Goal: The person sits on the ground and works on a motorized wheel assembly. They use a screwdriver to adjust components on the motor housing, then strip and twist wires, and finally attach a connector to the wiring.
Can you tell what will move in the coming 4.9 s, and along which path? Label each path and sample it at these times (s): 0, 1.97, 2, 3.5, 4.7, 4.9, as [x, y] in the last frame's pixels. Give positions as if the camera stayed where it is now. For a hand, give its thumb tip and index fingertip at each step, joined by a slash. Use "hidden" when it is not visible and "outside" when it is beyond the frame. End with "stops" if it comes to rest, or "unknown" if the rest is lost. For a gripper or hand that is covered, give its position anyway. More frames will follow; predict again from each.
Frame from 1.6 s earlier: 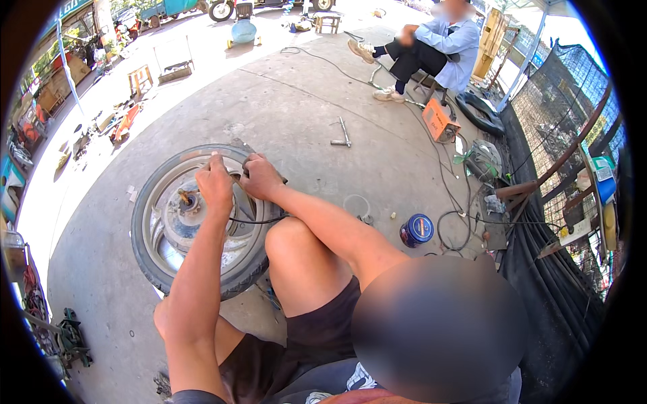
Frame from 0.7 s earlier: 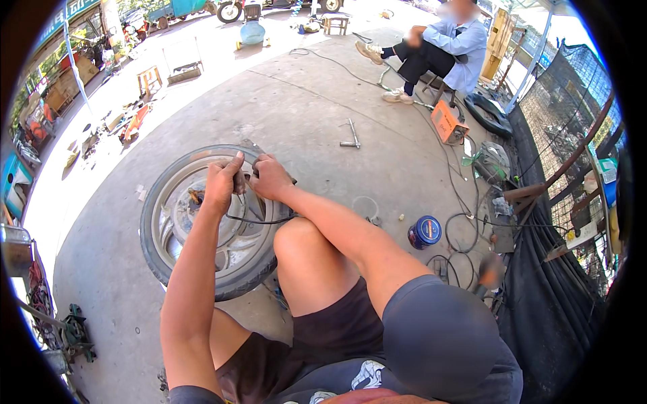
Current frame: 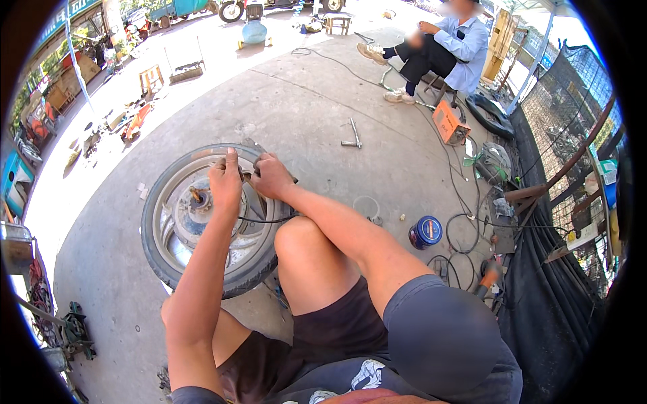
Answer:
small screwdriver with a yellowish handle: [248, 176] [224, 188] [229, 177] [232, 185] [229, 167] [229, 162]
left hand: [230, 148]/[240, 170] [157, 237]/[142, 236] stops
right hand: [255, 176]/[259, 174] [209, 156]/[223, 174] [211, 152]/[224, 170] [215, 155]/[230, 173] [208, 148]/[217, 159] [208, 150]/[210, 157]

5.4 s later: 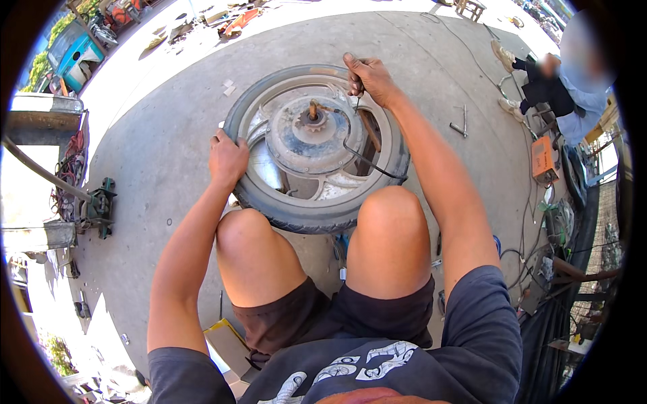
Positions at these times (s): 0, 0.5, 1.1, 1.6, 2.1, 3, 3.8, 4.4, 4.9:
small screwdriver with a yellowish handle: [360, 91] [355, 92] [356, 95] [357, 98] [345, 78] [335, 76] [336, 77] [334, 82] [341, 66]
right hand: [343, 56]/[356, 79] [334, 69]/[327, 76] [353, 54]/[347, 65] [352, 57]/[349, 72] [343, 39]/[339, 52] [317, 52]/[311, 61] [317, 48]/[313, 57] [319, 42]/[324, 60] [336, 32]/[349, 47]

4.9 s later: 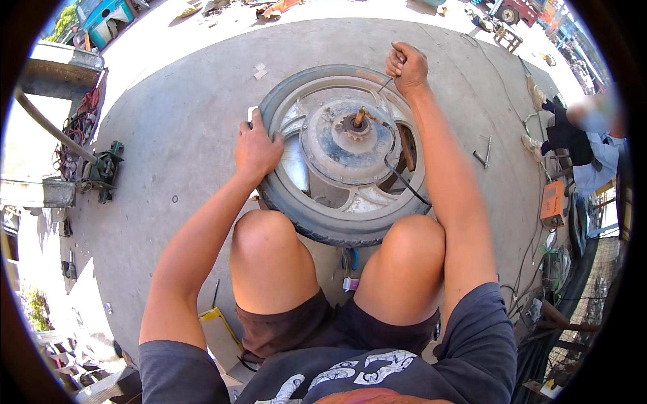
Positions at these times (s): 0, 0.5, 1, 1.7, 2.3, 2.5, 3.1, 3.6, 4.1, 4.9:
small screwdriver with a yellowish handle: [392, 77] [358, 78] [357, 77] [351, 83] [353, 77] [350, 80] [354, 80] [355, 78] [351, 71] [325, 85]
right hand: [394, 41]/[404, 60] [352, 41]/[363, 58] [341, 51]/[355, 64] [340, 35]/[346, 56] [334, 53]/[326, 54] [327, 47]/[324, 60] [339, 45]/[337, 59] [343, 42]/[344, 59] [345, 30]/[342, 46] [308, 53]/[310, 68]

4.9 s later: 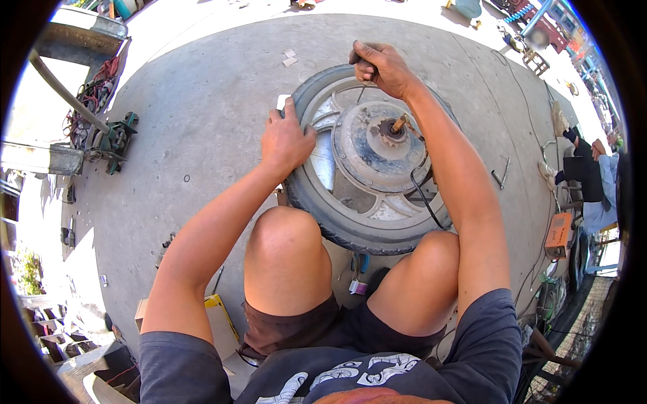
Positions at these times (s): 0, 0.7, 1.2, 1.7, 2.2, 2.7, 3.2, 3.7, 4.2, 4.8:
small screwdriver with a yellowish handle: [366, 84] [362, 86] [359, 86] hidden hidden hidden hidden [362, 78] [348, 100] [344, 104]
right hand: [354, 47]/[352, 63] [345, 51]/[342, 66] [344, 45]/[341, 60] [366, 43]/[361, 53] [364, 40]/[360, 52] [368, 42]/[362, 53] [361, 44]/[360, 54] [353, 37]/[350, 51] [334, 59]/[332, 76] [330, 65]/[331, 80]

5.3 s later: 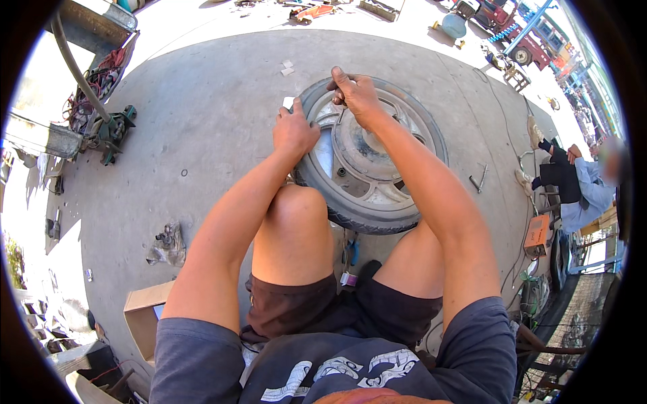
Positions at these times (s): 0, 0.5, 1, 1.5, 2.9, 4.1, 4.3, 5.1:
small screwdriver with a yellowish handle: [344, 104] [343, 108] [344, 103] [346, 97] hidden [398, 347] [398, 349] [406, 340]
left hand: [313, 124]/[293, 100] [313, 125]/[293, 99] [311, 124]/[292, 99] [312, 124]/[292, 99] [302, 120]/[284, 94] [296, 114]/[279, 89] stops
right hand: [332, 75]/[330, 89] [334, 75]/[325, 80] [343, 70]/[339, 76] [336, 58]/[331, 68] [388, 316]/[392, 315] [401, 335]/[406, 337] [401, 337]/[406, 339] [393, 334]/[395, 339]

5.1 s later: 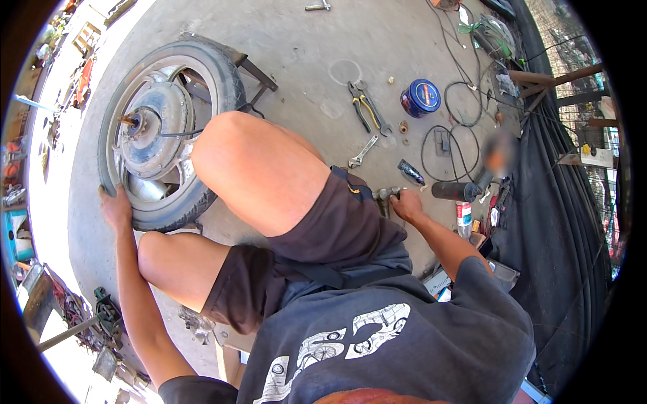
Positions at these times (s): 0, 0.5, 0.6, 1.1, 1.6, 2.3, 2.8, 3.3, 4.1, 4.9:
right hand: [392, 197]/[401, 198] [381, 208]/[391, 207] [381, 208]/[390, 207] [381, 208]/[388, 208] [381, 208]/[388, 208] [380, 208]/[387, 208] [380, 208]/[387, 208] [382, 208]/[388, 208] [382, 208]/[389, 208] [388, 201]/[391, 203]

